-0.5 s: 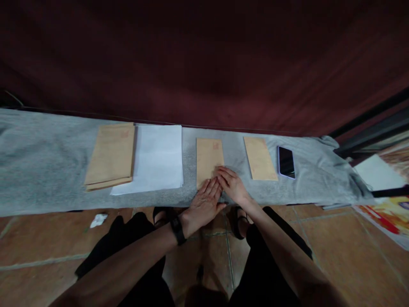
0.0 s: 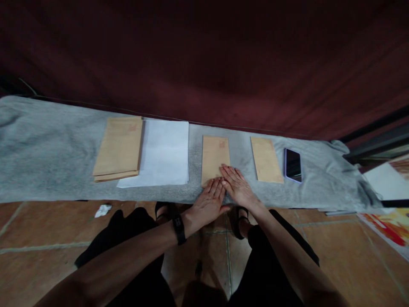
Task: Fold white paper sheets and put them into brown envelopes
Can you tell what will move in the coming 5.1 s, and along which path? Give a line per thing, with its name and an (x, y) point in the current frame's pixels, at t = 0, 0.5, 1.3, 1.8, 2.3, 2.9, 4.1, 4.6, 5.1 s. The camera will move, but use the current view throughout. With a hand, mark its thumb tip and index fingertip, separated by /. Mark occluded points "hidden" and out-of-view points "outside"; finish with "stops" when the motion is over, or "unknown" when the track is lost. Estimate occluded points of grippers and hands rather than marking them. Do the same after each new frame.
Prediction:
left hand: (230, 207)/(225, 186) (215, 196)/(220, 186) (209, 188)/(215, 187) (210, 185)/(216, 185) (210, 190)/(217, 185) (208, 192)/(211, 182) (230, 207)/(228, 185) (230, 206)/(228, 185) (227, 209)/(225, 187)
right hand: (224, 183)/(220, 169) (225, 183)/(224, 168) (231, 180)/(226, 170) (228, 183)/(226, 170) (215, 199)/(215, 181) (220, 197)/(221, 181) (218, 165)/(217, 154) (215, 152)/(219, 142) (211, 176)/(207, 167)

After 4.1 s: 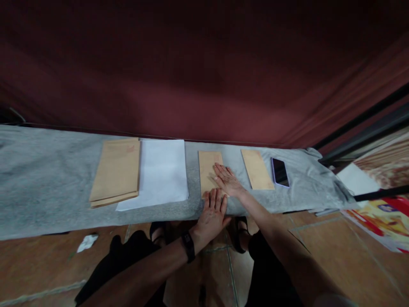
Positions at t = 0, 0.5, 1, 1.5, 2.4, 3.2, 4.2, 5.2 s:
left hand: (231, 218)/(226, 197) (230, 218)/(226, 196) (228, 220)/(224, 199) (228, 217)/(225, 197) (219, 209)/(217, 194) (207, 200)/(213, 196) (215, 185)/(214, 185) (223, 184)/(224, 175)
right hand: (215, 179)/(213, 168) (211, 166)/(214, 157) (210, 190)/(205, 181) (202, 168)/(200, 161) (211, 185)/(208, 175) (217, 200)/(216, 190) (223, 193)/(223, 197) (209, 208)/(209, 192)

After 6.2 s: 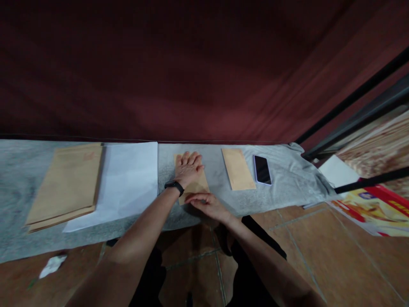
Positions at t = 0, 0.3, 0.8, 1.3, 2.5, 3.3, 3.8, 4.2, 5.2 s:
left hand: (201, 166)/(201, 157) (202, 181)/(203, 168) (203, 199)/(207, 187) (215, 218)/(213, 199) (214, 224)/(212, 204) (213, 222)/(212, 199) (199, 212)/(197, 193) (191, 202)/(193, 186) (202, 185)/(206, 174)
right hand: (190, 202)/(184, 204) (198, 190)/(194, 197) (205, 182)/(202, 189) (196, 190)/(190, 188) (182, 180)/(178, 172) (187, 169)/(188, 159) (195, 189)/(192, 176) (198, 212)/(194, 193) (213, 191)/(209, 183)

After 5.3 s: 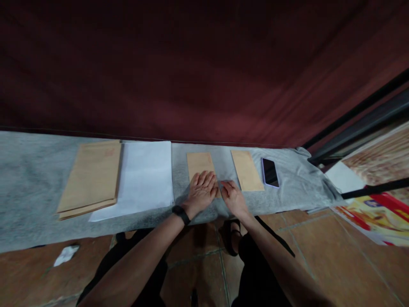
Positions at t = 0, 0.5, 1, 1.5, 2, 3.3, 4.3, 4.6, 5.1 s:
brown envelope: (203, 174) (202, 174) (202, 155) (208, 168) (209, 172) stops
left hand: (215, 190)/(217, 177) (211, 198)/(214, 189) (205, 177)/(208, 178) (210, 187)/(210, 197) (217, 212)/(217, 195) (219, 219)/(218, 198) (211, 216)/(203, 196) (204, 205)/(203, 193) (206, 190)/(200, 172)
right hand: (224, 188)/(219, 182) (221, 186)/(216, 185) (224, 177)/(221, 177) (217, 184)/(218, 183) (224, 187)/(222, 189) (199, 178)/(194, 170) (217, 209)/(214, 191) (217, 207)/(218, 189) (212, 198)/(211, 186)

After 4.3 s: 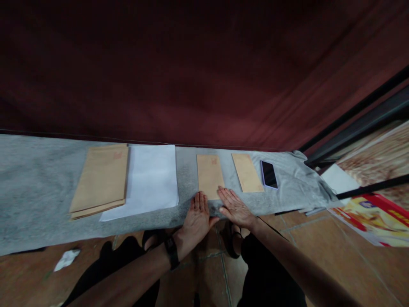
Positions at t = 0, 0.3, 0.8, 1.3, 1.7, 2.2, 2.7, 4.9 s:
brown envelope: (210, 176) (211, 176) (212, 174) (253, 167) (251, 172) stops
white paper sheet: (149, 179) (149, 179) (149, 179) (149, 179) (149, 179) (149, 179) (149, 178) (209, 185)
left hand: (215, 217)/(207, 197) (208, 206)/(207, 194) (210, 191)/(204, 174) (217, 193)/(218, 191) (215, 195)/(218, 194) (208, 194)/(213, 193) (186, 195)/(184, 182) (210, 200)/(210, 188)
right hand: (220, 209)/(217, 192) (220, 208)/(220, 190) (215, 199)/(214, 187) (252, 178)/(256, 187) (251, 182)/(255, 188) (250, 185)/(248, 190) (243, 190)/(240, 193) unknown

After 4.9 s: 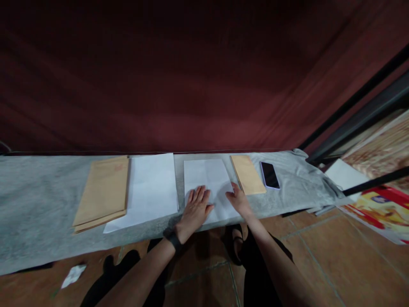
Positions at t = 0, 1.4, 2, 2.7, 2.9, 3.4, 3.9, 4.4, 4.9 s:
left hand: (211, 206)/(210, 193) (194, 177)/(188, 168) (203, 199)/(201, 184) (203, 180)/(202, 169) (202, 175)/(203, 167) (198, 171)/(194, 163) (193, 171)/(186, 164) (207, 194)/(208, 179) (200, 192)/(195, 179)

